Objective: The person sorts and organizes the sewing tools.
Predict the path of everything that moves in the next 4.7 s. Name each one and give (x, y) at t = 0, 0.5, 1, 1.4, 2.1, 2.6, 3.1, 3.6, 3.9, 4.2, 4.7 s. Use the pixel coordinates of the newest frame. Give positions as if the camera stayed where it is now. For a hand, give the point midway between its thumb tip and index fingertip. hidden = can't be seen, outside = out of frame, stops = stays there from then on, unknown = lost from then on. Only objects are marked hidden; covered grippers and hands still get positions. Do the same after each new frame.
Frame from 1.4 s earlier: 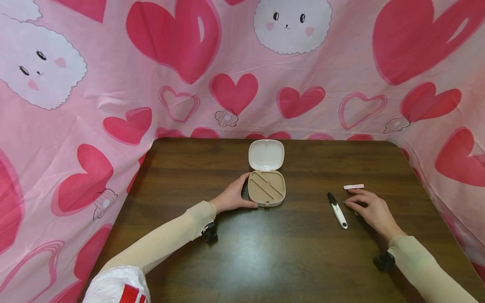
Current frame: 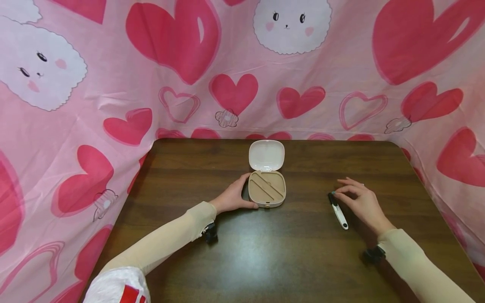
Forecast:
small blue button: (333, 193) (325, 188) (315, 183) (305, 181) (291, 179) (282, 181) (276, 183) stops
right hand: (337, 194) (329, 191) (318, 185) (308, 183) (294, 181) (283, 183) (278, 184) stops

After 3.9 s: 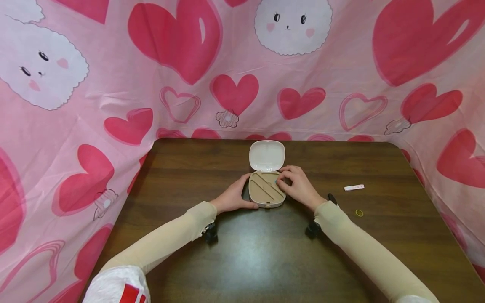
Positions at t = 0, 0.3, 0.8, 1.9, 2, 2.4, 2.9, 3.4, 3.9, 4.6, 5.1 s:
right hand: (278, 184) (279, 183) (280, 182) (299, 181) (302, 181) (316, 184) (334, 189) (347, 194) (357, 203) (360, 213) (361, 214)

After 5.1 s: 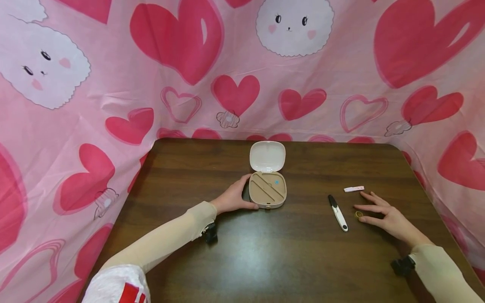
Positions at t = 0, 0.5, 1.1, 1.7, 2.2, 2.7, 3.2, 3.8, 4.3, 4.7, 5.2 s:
gold ring thimble: (359, 214) (358, 213) (359, 210) (358, 208) (353, 205) (346, 203) (335, 201) (322, 198) (312, 197) (304, 196) (291, 194)
right hand: (361, 216) (361, 216) (362, 213) (360, 210) (355, 206) (348, 205) (336, 203) (324, 200) (314, 199) (305, 197) (292, 197)

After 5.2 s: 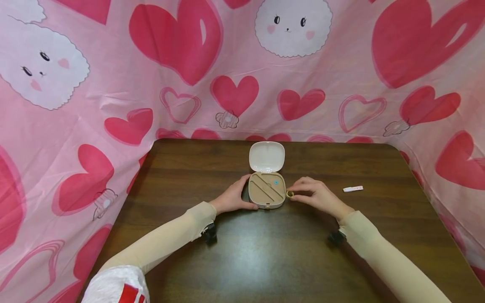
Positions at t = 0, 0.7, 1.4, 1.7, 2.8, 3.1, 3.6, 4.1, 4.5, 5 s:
gold ring thimble: (290, 194) (276, 193) (266, 196) stops
right hand: (291, 197) (277, 196) (266, 200) (266, 200) (268, 201) (267, 200) (274, 194) (290, 194) (307, 194) (330, 194)

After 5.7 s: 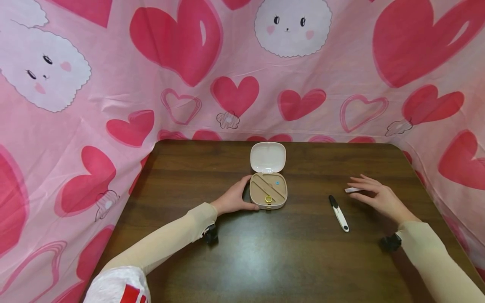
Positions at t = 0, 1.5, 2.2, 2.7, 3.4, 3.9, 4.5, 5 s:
slim white needle packet: (353, 189) (355, 189) (354, 188) (352, 188) (340, 184) (332, 183) (320, 184) (309, 184)
right hand: (352, 193) (363, 190) (365, 191) (362, 192) (350, 188) (343, 187) (331, 189) (320, 189)

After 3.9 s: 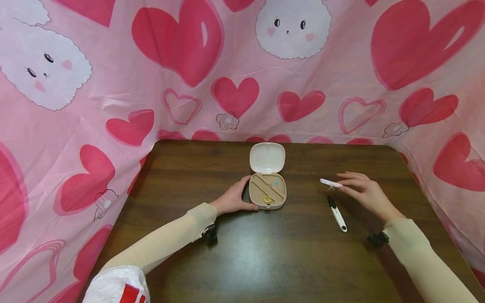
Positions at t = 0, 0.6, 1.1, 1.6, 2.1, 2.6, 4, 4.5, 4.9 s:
slim white needle packet: (331, 183) (319, 184) (308, 184) (297, 185) (281, 185) (267, 188) (257, 190) stops
right hand: (341, 187) (330, 190) (319, 190) (306, 188) (289, 189) (275, 191) (262, 198) stops

